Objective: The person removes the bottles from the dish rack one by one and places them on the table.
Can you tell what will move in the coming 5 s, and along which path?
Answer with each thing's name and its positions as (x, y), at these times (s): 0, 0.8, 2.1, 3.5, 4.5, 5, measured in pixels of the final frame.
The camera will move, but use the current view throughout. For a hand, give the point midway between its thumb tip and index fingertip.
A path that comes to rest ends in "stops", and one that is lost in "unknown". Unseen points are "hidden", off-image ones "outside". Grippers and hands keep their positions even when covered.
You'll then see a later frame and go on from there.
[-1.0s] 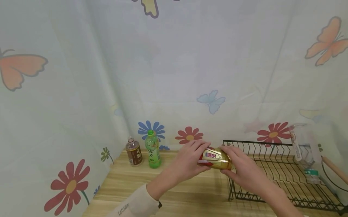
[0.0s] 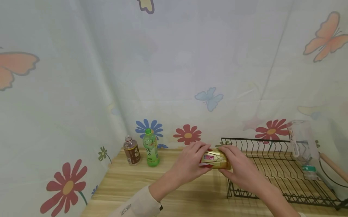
amber drink bottle with gold and red label: (214, 159) (211, 160) (178, 143) (174, 152) stops
left hand: (207, 156) (205, 159) (176, 145) (171, 151) stops
right hand: (213, 159) (210, 160) (240, 142) (291, 138) (303, 145) (302, 149)

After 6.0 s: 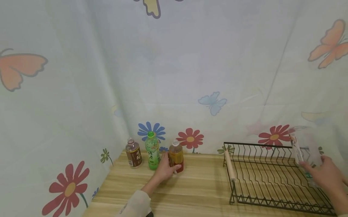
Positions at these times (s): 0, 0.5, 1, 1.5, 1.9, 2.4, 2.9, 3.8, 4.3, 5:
clear bottle with white label and green neck band: (307, 153) (306, 152) (306, 151) (297, 145) (274, 140) (246, 144) (229, 158) (217, 166) (213, 166) (213, 166)
left hand: (173, 156) (173, 157) (172, 154) (170, 149) (172, 147) (184, 147) (205, 155) (203, 165) stops
right hand: (307, 159) (306, 160) (307, 159) (300, 152) (276, 146) (251, 150) (235, 161) (218, 165) (215, 166) (213, 165)

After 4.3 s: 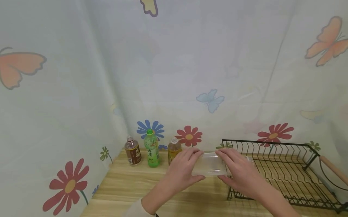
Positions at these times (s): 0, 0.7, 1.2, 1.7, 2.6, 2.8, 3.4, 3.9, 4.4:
clear bottle with white label and green neck band: (211, 164) (211, 163) (206, 157) (205, 146) (208, 140) (208, 142) (206, 147) stops
left hand: (200, 164) (202, 163) (196, 157) (195, 153) (200, 145) (201, 146) (199, 149) stops
right hand: (213, 163) (211, 162) (217, 157) (234, 154) (244, 174) (244, 181) (246, 189) (245, 192) (246, 193)

